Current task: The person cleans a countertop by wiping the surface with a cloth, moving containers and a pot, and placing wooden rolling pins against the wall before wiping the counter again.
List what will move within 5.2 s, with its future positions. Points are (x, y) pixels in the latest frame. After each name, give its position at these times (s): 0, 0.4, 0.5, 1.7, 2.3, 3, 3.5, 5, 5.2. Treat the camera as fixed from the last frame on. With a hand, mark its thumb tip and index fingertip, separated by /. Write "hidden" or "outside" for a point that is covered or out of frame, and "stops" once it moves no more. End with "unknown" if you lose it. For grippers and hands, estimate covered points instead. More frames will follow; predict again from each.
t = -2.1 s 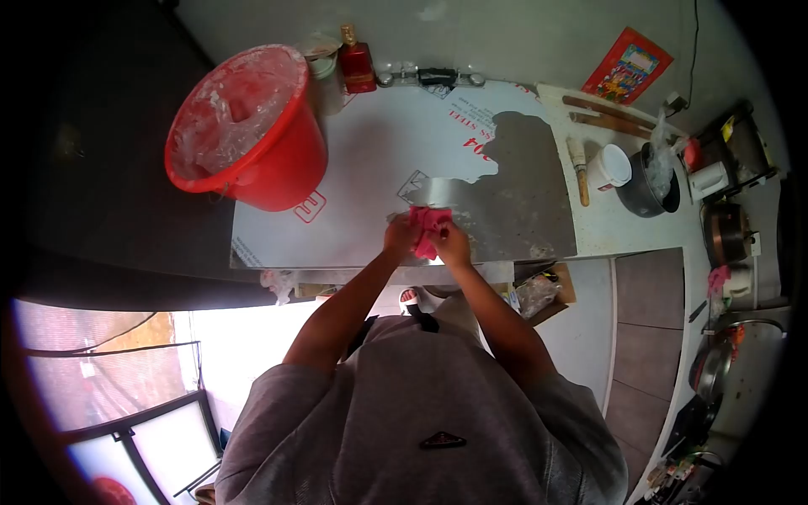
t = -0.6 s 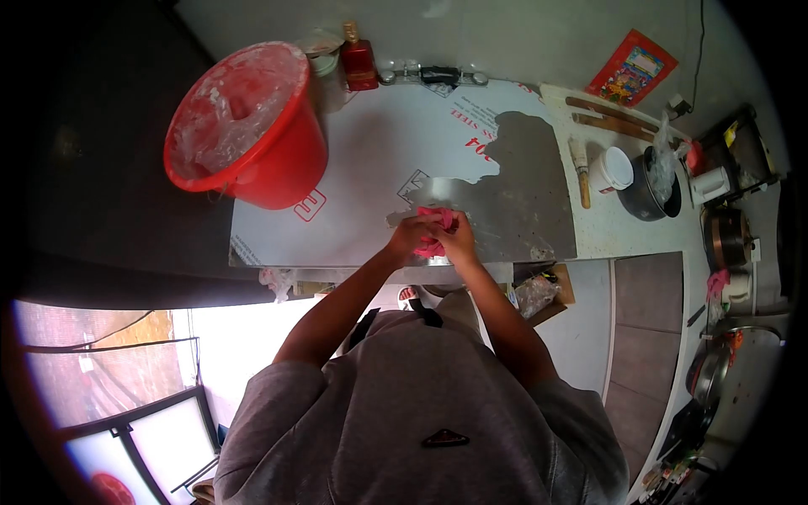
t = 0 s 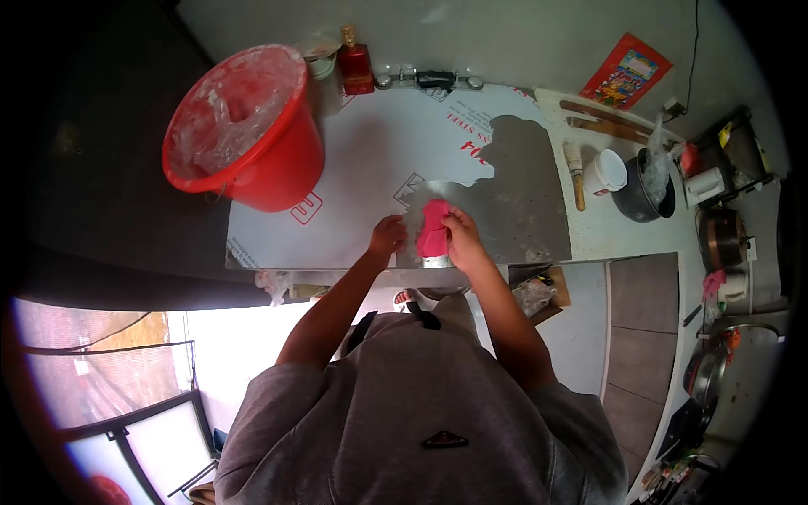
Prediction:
pink cleaning cloth: (433, 229) (431, 227) (430, 231) (441, 224) (480, 199) (415, 198) (440, 177) (424, 240) (431, 231)
left hand: (398, 221)/(404, 216) (397, 208)/(420, 216) (404, 217)/(414, 218) (419, 223)/(421, 214) (395, 223)/(390, 198) unknown
right hand: (442, 219)/(438, 208) (459, 211)/(455, 201) (462, 219)/(458, 212) (443, 216)/(450, 199) (471, 210)/(474, 194) (417, 210)/(411, 198) (438, 190)/(435, 173) (427, 257)/(422, 234) (435, 246)/(432, 224)

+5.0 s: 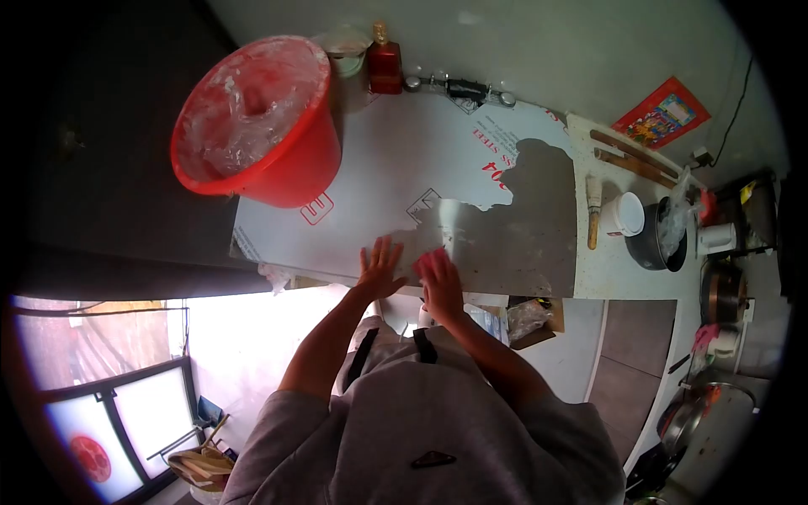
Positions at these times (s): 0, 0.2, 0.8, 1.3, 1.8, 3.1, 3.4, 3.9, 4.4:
pink cleaning cloth: (431, 264) (439, 255) (423, 251) (398, 253) (402, 237) (399, 215) (388, 231) (371, 209) (363, 222)
left hand: (404, 281)/(399, 246) (383, 272)/(381, 242) (363, 276)/(360, 241) stops
right hand: (431, 280)/(430, 258) (441, 271)/(441, 249) (423, 262)/(434, 236) (409, 250)/(414, 227) (399, 257)/(395, 232) (398, 233)/(390, 216) (392, 247)/(383, 232) (373, 229)/(361, 211) (368, 237)/(355, 223)

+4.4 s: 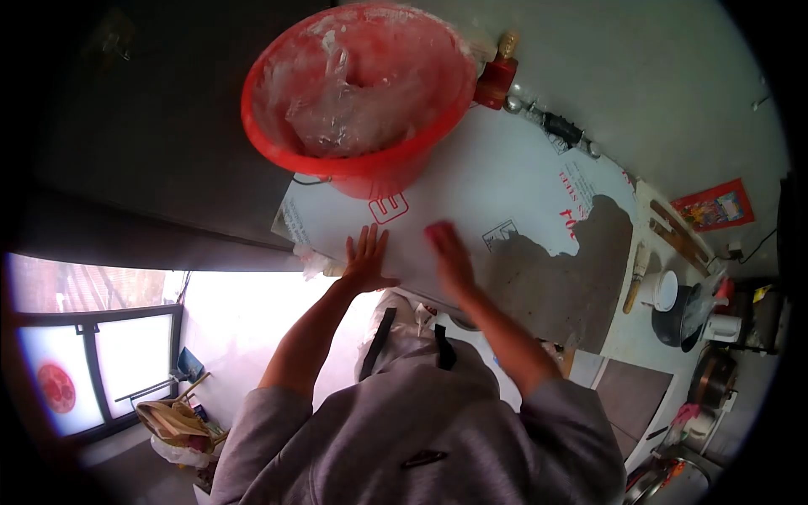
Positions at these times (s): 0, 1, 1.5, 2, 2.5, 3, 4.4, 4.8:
pink cleaning cloth: (439, 236) (431, 248) (411, 257) (408, 261) (418, 252) (431, 252) stops
right hand: (441, 254)/(431, 236) (430, 267)/(425, 247) (416, 278)/(407, 260) (416, 283)/(403, 265) (417, 278)/(411, 255) (433, 264)/(446, 238) (437, 277)/(436, 251) (434, 279)/(434, 252)

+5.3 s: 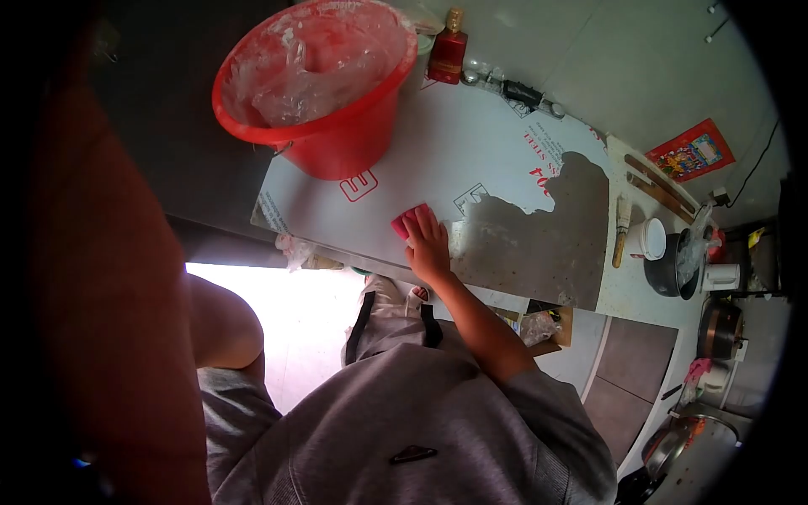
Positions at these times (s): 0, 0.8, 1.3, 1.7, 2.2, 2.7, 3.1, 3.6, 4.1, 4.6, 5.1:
pink cleaning cloth: (410, 221) (410, 222) (416, 215) (410, 211) (404, 198) (395, 198) (393, 185) (401, 196) (410, 206) (401, 218) (370, 220)
right hand: (410, 247)/(407, 219) (411, 247)/(408, 219) (414, 241)/(413, 213) (414, 234)/(407, 209) (407, 220)/(403, 197) (395, 217)/(392, 194) (394, 206)/(391, 182) (404, 217)/(400, 195) (409, 228)/(407, 204) (402, 244)/(397, 216) (372, 243)/(368, 216)

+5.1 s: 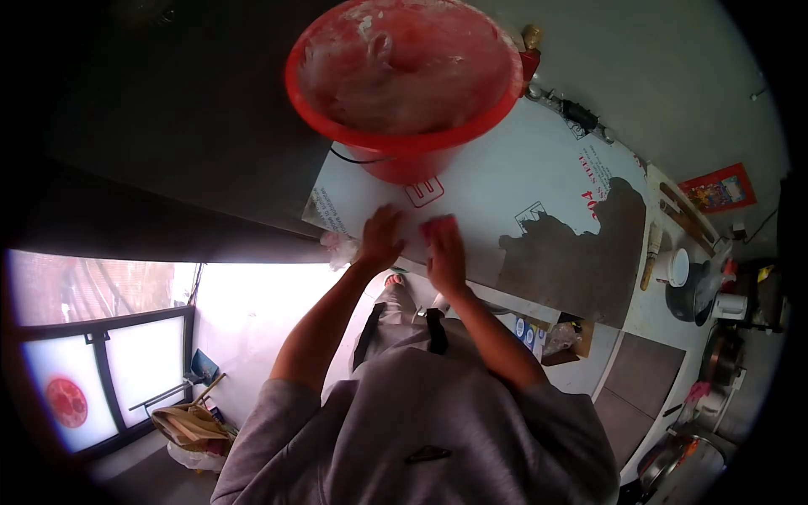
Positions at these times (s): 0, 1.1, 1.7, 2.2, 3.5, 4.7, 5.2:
pink cleaning cloth: (438, 230) (372, 230) (359, 221) (343, 191) (523, 268) (550, 277) (555, 284)
left hand: (403, 245)/(399, 212) (348, 248)/(333, 212) (344, 235)/(325, 205) (343, 246)/(326, 207) (467, 270)/(477, 235) (517, 280)/(528, 249) (519, 284)/(536, 255)
right hand: (437, 253)/(437, 227) (376, 248)/(364, 228) (360, 233)/(341, 217) (334, 200)/(327, 191) (521, 284)/(526, 266) (550, 295)/(563, 276) (556, 301)/(567, 282)

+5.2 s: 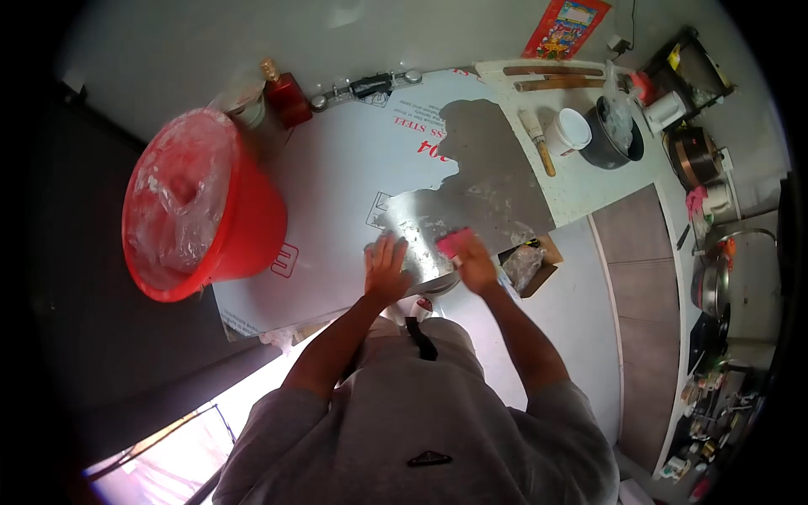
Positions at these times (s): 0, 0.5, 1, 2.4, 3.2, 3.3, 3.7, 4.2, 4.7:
pink cleaning cloth: (454, 242) (504, 217) (528, 195) (510, 203) (555, 211) stops
small white lidded tub: (567, 131) (567, 131) (567, 131) (567, 131) (567, 131) (567, 131) (568, 132) (570, 139) (571, 150)
left hand: (408, 274)/(402, 242) (449, 253)/(446, 223) (488, 234)/(477, 206) (492, 239)/(473, 207) (536, 193)/(530, 170) (544, 182)/(537, 162) (571, 147)/(573, 128) (572, 153)/(574, 134) (568, 152)/(565, 136)
right hand: (458, 261)/(453, 239) (508, 234)/(506, 211) (534, 209)/(531, 194) (523, 212)/(518, 197) (568, 187)/(575, 174) (577, 173)/(584, 163) (576, 145)/(579, 149) (580, 147)/(582, 151) (583, 162)/(586, 161)

